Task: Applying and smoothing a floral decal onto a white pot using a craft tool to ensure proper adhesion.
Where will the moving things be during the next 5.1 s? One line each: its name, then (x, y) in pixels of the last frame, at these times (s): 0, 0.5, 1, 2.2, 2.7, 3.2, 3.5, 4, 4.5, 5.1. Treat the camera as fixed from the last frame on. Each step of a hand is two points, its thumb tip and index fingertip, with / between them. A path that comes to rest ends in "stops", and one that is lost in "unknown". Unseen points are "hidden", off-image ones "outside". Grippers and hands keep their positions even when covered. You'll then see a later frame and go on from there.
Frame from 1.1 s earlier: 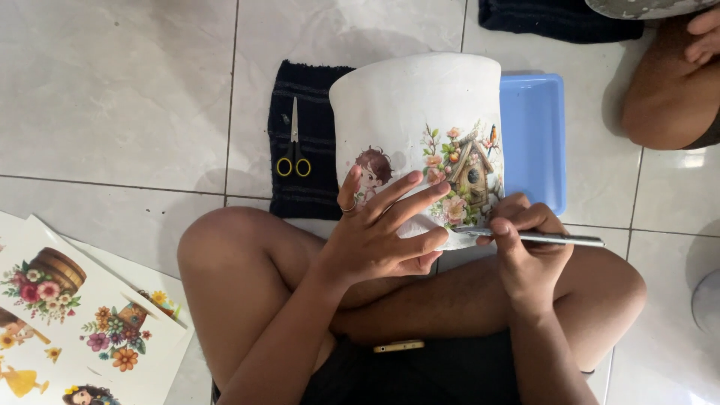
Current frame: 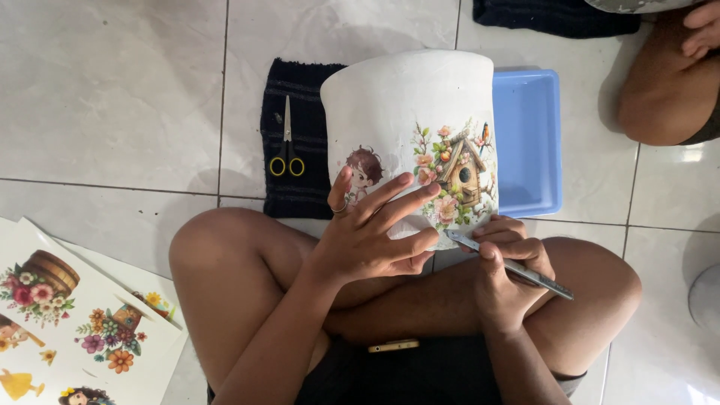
silver craft knife: (510, 266) (515, 262) (526, 214) (519, 198) (522, 219) (521, 231) (580, 234) (524, 246) stops
right hand: (480, 248)/(487, 255) (485, 246)/(493, 256) (484, 228)/(492, 216) (479, 217)/(489, 206) (484, 228)/(499, 216) (481, 236)/(502, 226) (568, 215)/(576, 230) (486, 240)/(505, 240) (481, 241)/(504, 243) (488, 237)/(505, 240)

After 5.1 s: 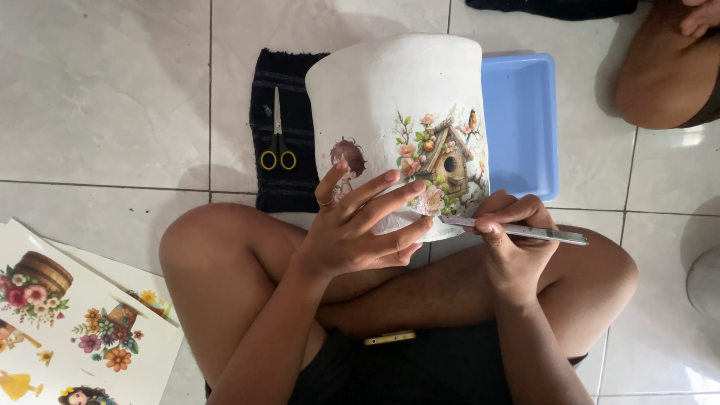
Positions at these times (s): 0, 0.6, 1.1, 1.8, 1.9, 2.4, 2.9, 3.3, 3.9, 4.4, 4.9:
white pot with decals: (398, 133) (398, 132) (397, 132) (399, 134) (399, 134) (398, 136) (384, 145) stops
silver craft knife: (514, 230) (521, 226) (504, 249) (504, 251) (505, 250) (502, 250) (499, 200) (480, 192) (479, 181) (474, 176) (473, 177)
left hand: (422, 227)/(428, 223) (422, 225)/(430, 220) (421, 225)/(425, 219) (420, 229)/(424, 220) (419, 229)/(423, 221) (414, 234)/(423, 222) (387, 240)/(391, 227) (377, 236)/(398, 225) (404, 237)/(400, 222) (394, 235)/(398, 231) (392, 236)/(398, 233)
right hand: (478, 225)/(496, 227) (488, 219)/(508, 225) (486, 226)/(495, 243) (483, 229)/(495, 242) (482, 228)/(495, 241) (479, 225)/(483, 243) (446, 213)/(464, 207) (431, 209)/(452, 206) (433, 215)/(445, 201) (434, 212)/(443, 196) (433, 208)/(446, 194)

